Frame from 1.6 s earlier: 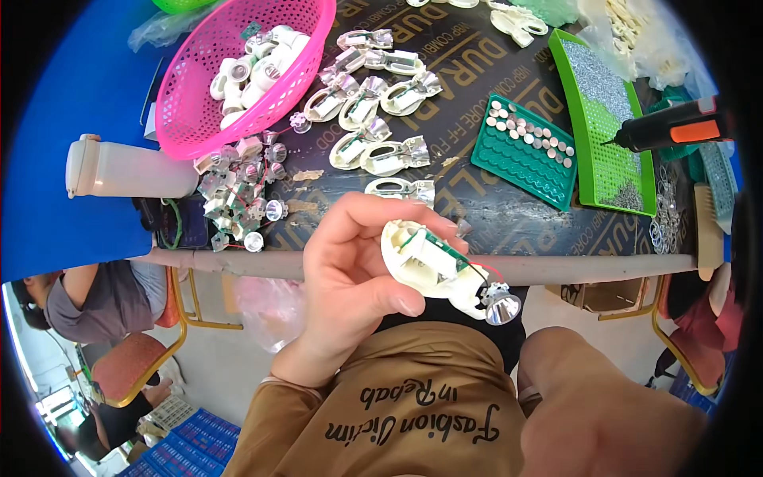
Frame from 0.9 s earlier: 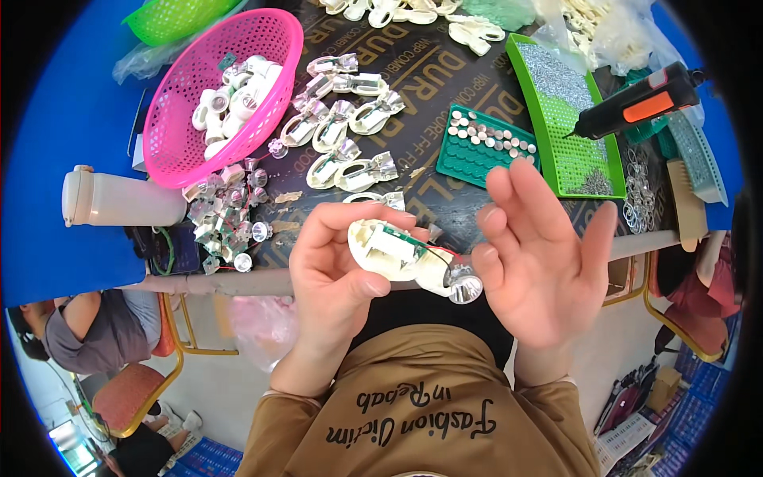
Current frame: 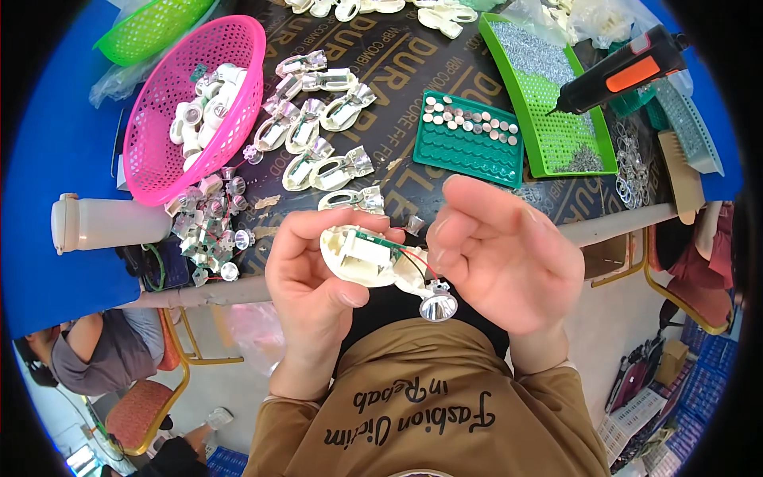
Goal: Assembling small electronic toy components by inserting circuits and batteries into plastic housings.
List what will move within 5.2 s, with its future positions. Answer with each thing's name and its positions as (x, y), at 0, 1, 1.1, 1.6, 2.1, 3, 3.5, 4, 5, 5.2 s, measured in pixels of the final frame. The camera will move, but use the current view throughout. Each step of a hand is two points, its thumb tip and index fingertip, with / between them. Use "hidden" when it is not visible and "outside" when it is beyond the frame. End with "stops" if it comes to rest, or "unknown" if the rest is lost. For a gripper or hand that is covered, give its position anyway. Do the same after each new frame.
white plastic toy housing: (370, 259) (402, 266) (411, 270) (366, 240) (398, 224) (372, 225) (373, 225) (374, 226) (379, 193) (383, 196)
silver LED reflector with wired circuit: (438, 305) hidden hidden (359, 166) (380, 158) (346, 155) (348, 155) (350, 156) (335, 135) (343, 130)
silver button battery: hidden hidden hidden hidden hidden hidden hidden hidden (420, 182) (397, 213)
left hand: (361, 304)/(337, 211) (398, 283)/(382, 235) (376, 256)/(393, 220) (336, 242)/(393, 217) (375, 229)/(415, 199) (348, 236)/(389, 197) unknown
right hand: (544, 209)/(438, 173) (421, 274)/(411, 238) (431, 280)/(414, 238) (509, 183)/(510, 164) (473, 110)/(464, 101) (462, 57)/(447, 58) (460, 95)/(456, 88) (476, 36)/(468, 47) (452, 176)/(436, 160) (436, 228)/(415, 205)

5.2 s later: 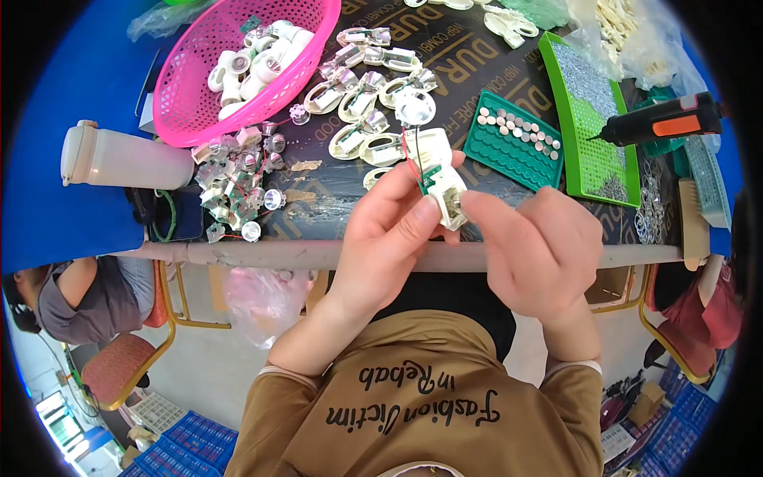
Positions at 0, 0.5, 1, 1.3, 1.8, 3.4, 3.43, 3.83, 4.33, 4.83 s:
white plastic toy housing: (441, 181) (437, 175) (441, 180) (445, 182) (452, 185) (457, 196) (457, 198) (454, 197) (465, 193) (455, 182)
silver LED reflector with wired circuit: (415, 107) (420, 93) (427, 102) (430, 107) (446, 114) (440, 122) (443, 123) (450, 129) (486, 138) (468, 123)
silver button battery: hidden (515, 187) (510, 192) (501, 191) (468, 198) (465, 216) (466, 218) hidden hidden hidden
left hand: (432, 197)/(445, 154) (421, 183)/(441, 144) (423, 186)/(445, 151) (427, 187)/(449, 155) (441, 199)/(450, 156) (449, 210)/(456, 168) (449, 212)/(455, 168) (448, 221)/(450, 173) (448, 226)/(450, 162) (451, 213)/(450, 160)
right hand: (489, 221)/(481, 195) (527, 188)/(508, 172) (523, 189)/(496, 167) (513, 195)/(495, 173) (486, 209)/(488, 201) (500, 213)/(497, 202) (499, 215)/(496, 203) (489, 231)/(494, 210) (471, 210)/(476, 169) (467, 202)/(447, 183)

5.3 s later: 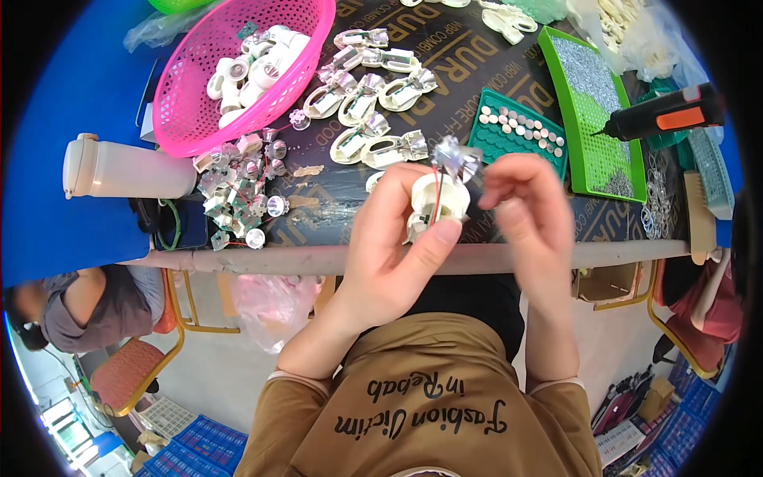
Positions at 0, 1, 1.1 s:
silver LED reflector with wired circuit: (458, 160) (492, 177) (494, 178)
right hand: (488, 205)/(490, 180) (507, 173)/(504, 163) (512, 174)/(507, 164)

